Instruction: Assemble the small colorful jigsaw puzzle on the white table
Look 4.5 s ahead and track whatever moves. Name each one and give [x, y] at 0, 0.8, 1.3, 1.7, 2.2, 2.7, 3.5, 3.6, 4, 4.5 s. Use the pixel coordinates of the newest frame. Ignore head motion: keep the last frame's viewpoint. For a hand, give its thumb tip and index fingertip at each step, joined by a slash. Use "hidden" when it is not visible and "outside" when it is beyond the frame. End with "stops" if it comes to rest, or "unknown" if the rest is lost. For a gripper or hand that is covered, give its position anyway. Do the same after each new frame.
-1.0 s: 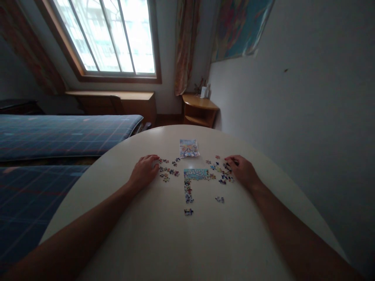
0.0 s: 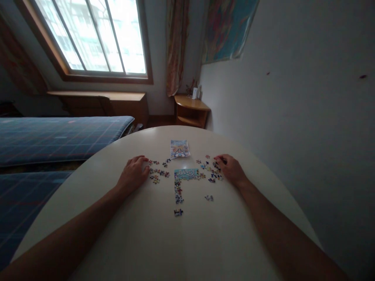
right hand: [216, 158]/[215, 160] [227, 155]/[226, 159] unknown

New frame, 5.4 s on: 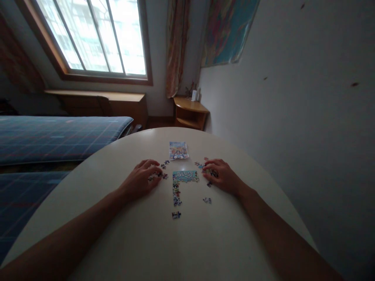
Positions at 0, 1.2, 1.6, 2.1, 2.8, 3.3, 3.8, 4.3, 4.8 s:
left hand: [159, 178]/[162, 174] [148, 175]/[148, 176] [147, 170]/[149, 167] stops
right hand: [205, 175]/[203, 171] [217, 161]/[216, 162] [218, 160]/[217, 162] [217, 162]/[213, 164] [217, 162]/[215, 164] [205, 175]/[204, 163] [210, 168]/[210, 156] [219, 164]/[213, 153] [230, 155]/[225, 157]

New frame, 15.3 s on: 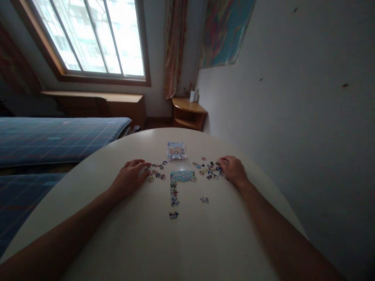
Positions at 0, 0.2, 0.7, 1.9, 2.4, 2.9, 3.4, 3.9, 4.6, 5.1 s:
orange patterned puzzle piece: [202, 173] [202, 173] [202, 173] hidden [201, 180] stops
right hand: [220, 160]/[220, 160] [220, 160]/[220, 160] [220, 159]/[218, 158] [208, 175]/[202, 173] [203, 181]/[200, 182] [207, 169]/[203, 165] [210, 173]/[206, 170] [218, 163]/[213, 166] [221, 163]/[215, 164] [224, 164]/[222, 163]

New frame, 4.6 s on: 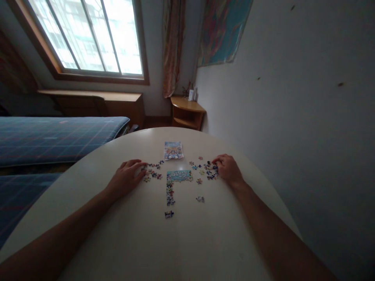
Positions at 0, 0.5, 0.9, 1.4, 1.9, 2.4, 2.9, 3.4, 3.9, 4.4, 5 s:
dark blue puzzle piece: hidden [215, 163] [215, 163] [215, 163] [216, 161] [214, 162] [204, 167] [206, 166] [206, 167] [194, 181] [182, 218]
right hand: [218, 162]/[212, 163] [221, 163]/[219, 163] [219, 162]/[218, 162] [216, 163]/[215, 162] [217, 161]/[217, 160] [214, 161]/[213, 160] [205, 166]/[205, 166] [207, 166]/[208, 166] [208, 166]/[207, 165] [195, 181]/[193, 182] [188, 215]/[183, 218]

